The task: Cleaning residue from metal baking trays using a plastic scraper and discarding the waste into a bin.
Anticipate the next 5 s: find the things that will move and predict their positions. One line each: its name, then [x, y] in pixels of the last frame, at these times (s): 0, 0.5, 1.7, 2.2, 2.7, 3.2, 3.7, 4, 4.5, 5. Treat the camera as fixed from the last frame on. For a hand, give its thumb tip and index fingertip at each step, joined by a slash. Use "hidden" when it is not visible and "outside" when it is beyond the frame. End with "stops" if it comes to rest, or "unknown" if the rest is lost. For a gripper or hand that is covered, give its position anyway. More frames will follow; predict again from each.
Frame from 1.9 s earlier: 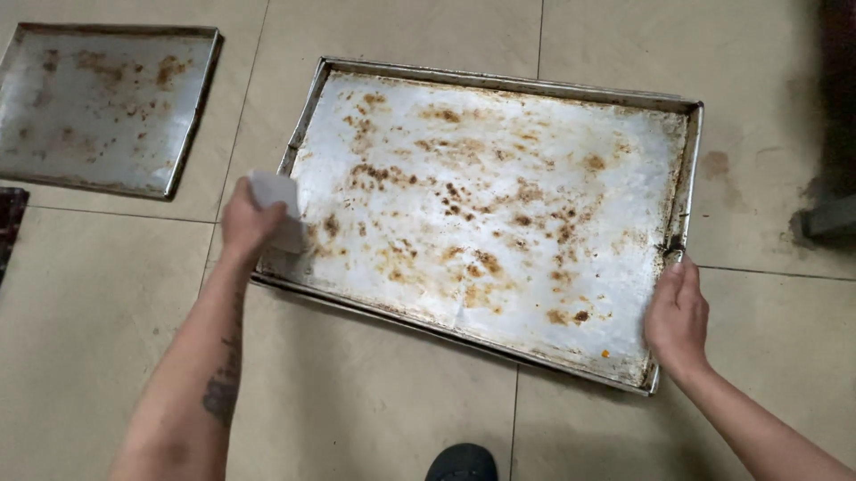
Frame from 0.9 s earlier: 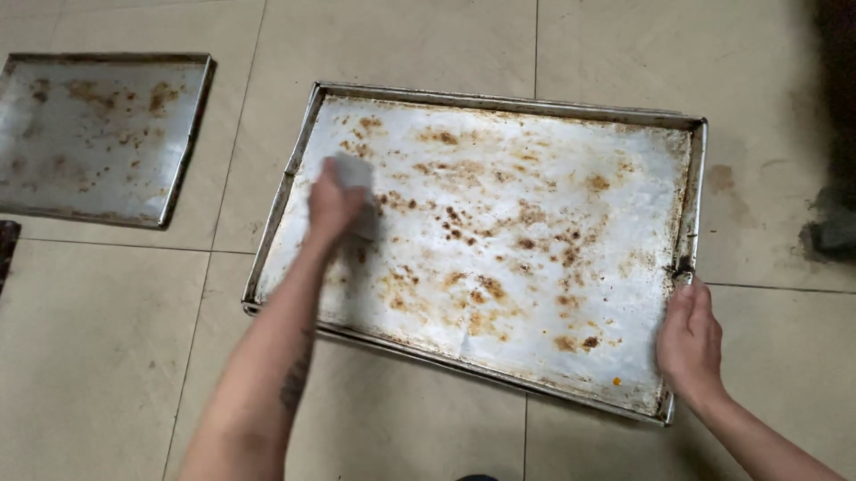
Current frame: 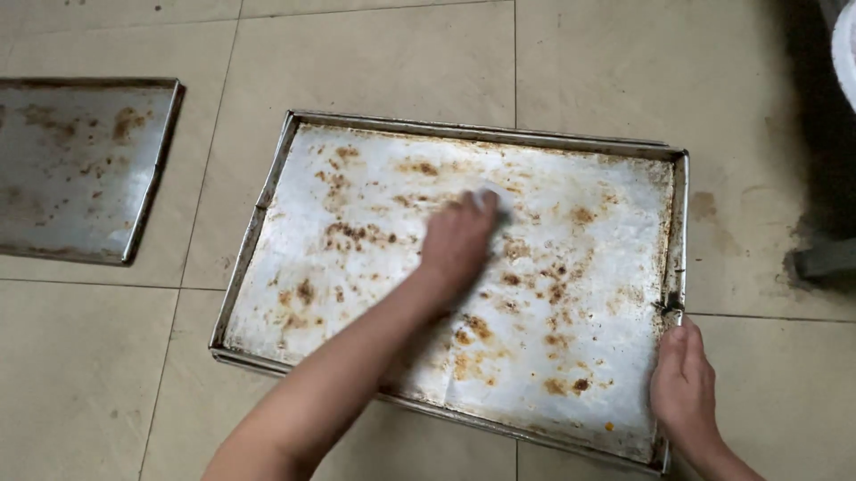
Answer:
white plastic scraper: [490, 204] [296, 132] [515, 168] [667, 213] [649, 236] [548, 186] [535, 256] [613, 392] [464, 342] [639, 382]
metal baking tray with brown spots and notched rim: [461, 278] [478, 279] [459, 271] [455, 261] [466, 263] [483, 274] [492, 287] [487, 294] [472, 269] [464, 280]
left hand: [482, 224]/[475, 197] [294, 152]/[287, 140] [493, 178]/[497, 168] [660, 229]/[672, 204] [637, 248]/[653, 225] [534, 203]/[548, 189] [533, 282]/[531, 263] [587, 391]/[591, 377] [470, 352]/[443, 306] [641, 404]/[616, 358]
right hand: [678, 332]/[678, 317] [681, 337]/[673, 329] [676, 341]/[668, 327] [675, 343]/[675, 329] [686, 346]/[673, 330] [708, 348]/[681, 332] [715, 356]/[684, 335] [706, 380]/[685, 356] [671, 398]/[655, 393] [669, 391]/[651, 392]

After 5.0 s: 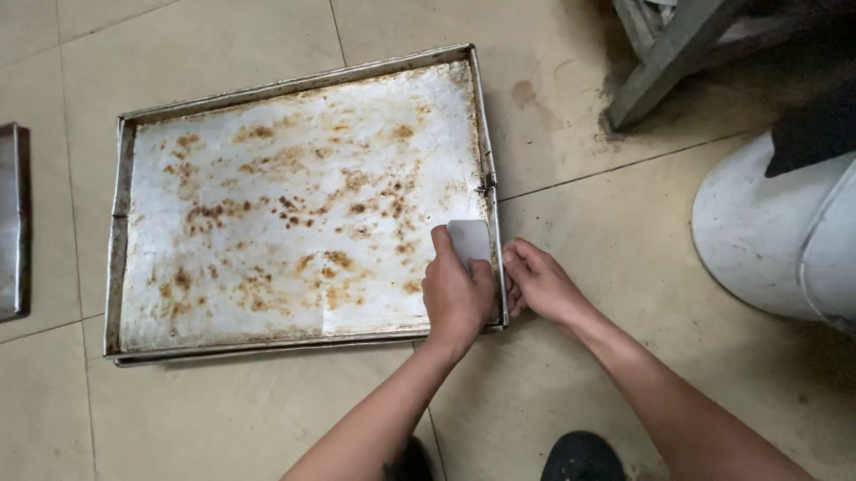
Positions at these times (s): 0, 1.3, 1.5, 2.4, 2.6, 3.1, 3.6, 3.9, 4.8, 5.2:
white plastic scraper: [469, 250] [451, 194] [585, 148] outside outside [63, 446] [139, 458] [151, 434] [122, 452] [154, 441]
metal baking tray with brown spots and notched rim: [305, 214] [286, 204] [301, 199] [344, 183] [331, 211] [237, 166] outside outside outside outside
metal baking tray with light speckles: hidden hidden hidden hidden hidden [311, 206] [311, 206] [311, 206] [311, 206] [319, 238]
left hand: [473, 267]/[449, 237] [452, 187]/[435, 152] [584, 138]/[561, 97] outside outside [33, 464]/[44, 469] [120, 464]/outside [139, 440]/[129, 457] [105, 440]/[89, 474] [118, 448]/[120, 457]
right hand: [510, 254]/[499, 262] [512, 198]/[492, 207] [518, 221]/[506, 234] [548, 234]/[554, 237] [514, 249]/[533, 229] [459, 167]/[447, 150] [61, 168]/[52, 140] outside [392, 213]/[394, 179] [492, 271]/[508, 276]

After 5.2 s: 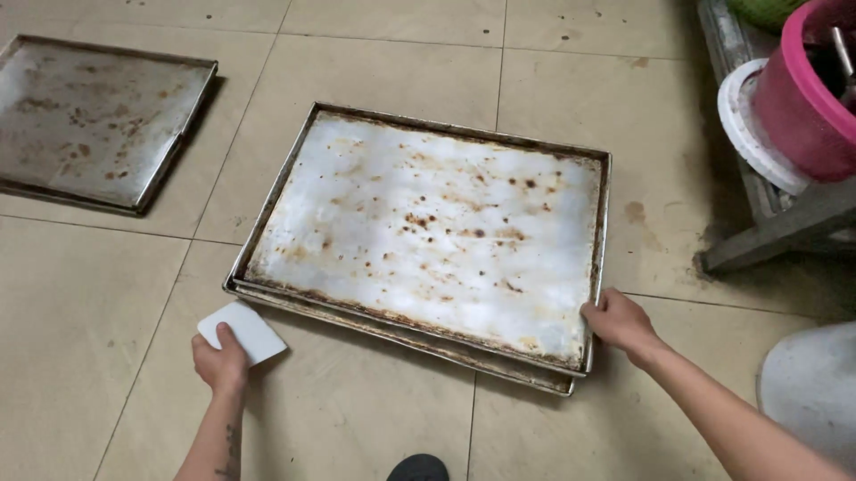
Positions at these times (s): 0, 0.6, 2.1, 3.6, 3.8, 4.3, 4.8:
white plastic scraper: [243, 335] [234, 357] [224, 357] [216, 327] [198, 281] [276, 223] [509, 285]
metal baking tray with light speckles: [428, 234] [462, 177] [95, 119] stops
metal baking tray with dark burnt streaks: hidden [461, 323] [461, 323] [431, 178] [438, 222] [431, 232] [424, 237]
left hand: [221, 326]/[214, 335] [216, 347]/[209, 361] [215, 349]/[195, 366] [195, 321]/[190, 331] [195, 280]/[173, 278] [273, 229]/[268, 219] [494, 285]/[492, 277]
right hand: [588, 309]/[600, 319] [627, 189]/[617, 185] [291, 120]/[296, 134] [569, 191]/[561, 194] [584, 262]/[584, 271] [578, 316]/[575, 284] [580, 321]/[575, 297]

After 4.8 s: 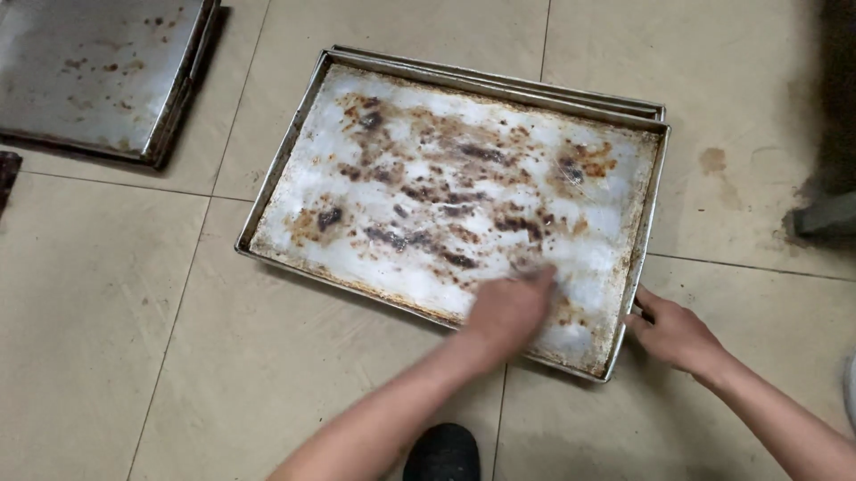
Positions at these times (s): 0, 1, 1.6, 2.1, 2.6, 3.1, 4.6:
white plastic scraper: [550, 283] [292, 142] [450, 147] [561, 169] [331, 61] [618, 150] [593, 267]
metal baking tray with dark burnt streaks: [452, 207] [471, 207] [463, 204] [461, 209] [471, 212] [461, 205] [479, 203]
left hand: [533, 284]/[530, 271] [305, 151]/[286, 144] [451, 143]/[438, 131] [544, 176]/[538, 165] [332, 78]/[326, 70] [626, 147]/[610, 131] [576, 253]/[587, 248]
right hand: [630, 320]/[624, 288] [647, 255]/[658, 245] [643, 258]/[649, 250] [644, 261]/[650, 249] [649, 266]/[649, 255] [654, 263]/[651, 252] [665, 268]/[647, 255]

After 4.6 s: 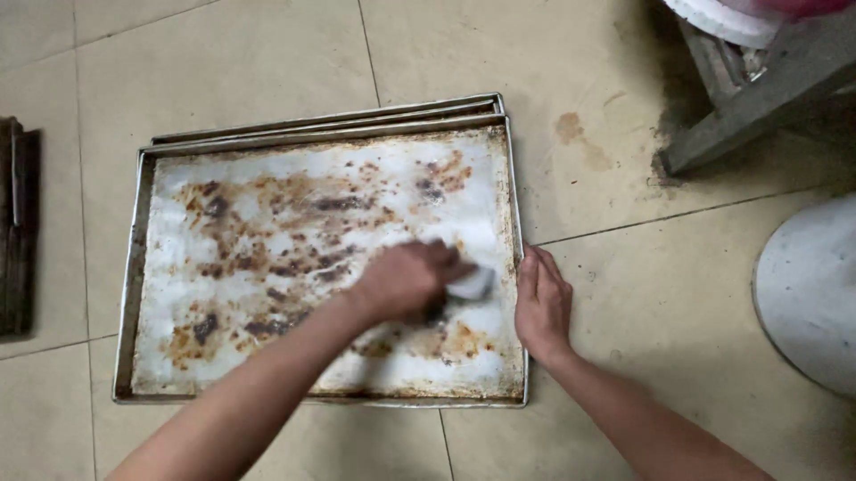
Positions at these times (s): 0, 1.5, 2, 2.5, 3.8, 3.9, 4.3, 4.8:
white plastic scraper: [467, 282] [299, 335] [492, 335] [480, 327] hidden outside [105, 302] outside
metal baking tray with dark burnt streaks: [324, 265] [327, 241] [314, 248] [309, 249] [310, 235] [338, 240] [339, 259] [209, 168]
left hand: [444, 275]/[455, 264] [312, 336]/[271, 305] [491, 351]/[472, 318] [483, 330]/[472, 299] outside outside [101, 328]/[50, 318] outside
right hand: [532, 259]/[517, 246] [524, 334]/[521, 336] [519, 339]/[519, 331] [523, 336]/[519, 337] [559, 333]/[545, 330] [537, 323]/[525, 323] [499, 339]/[529, 311] [293, 293]/[306, 216]

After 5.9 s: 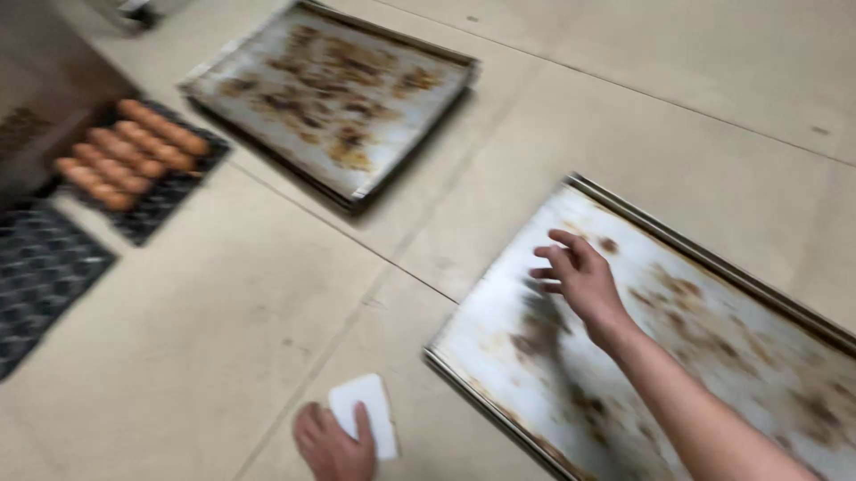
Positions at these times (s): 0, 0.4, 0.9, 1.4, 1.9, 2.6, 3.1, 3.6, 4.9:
white plastic scraper: [364, 416] [368, 399] [439, 350] [458, 336] outside outside [539, 276] [697, 370] outside
metal baking tray with scattered brown spots: [669, 361] [657, 390] [668, 406] [678, 424] [680, 414] [669, 412] [690, 418] [672, 423] [664, 421]
left hand: [362, 405]/[328, 407] [365, 389]/[330, 404] [427, 346]/[419, 333] [474, 336]/[456, 309] outside outside [547, 277]/[533, 247] [691, 366]/[694, 347] outside/[761, 477]
right hand: [556, 251]/[553, 235] outside outside outside outside outside outside outside outside

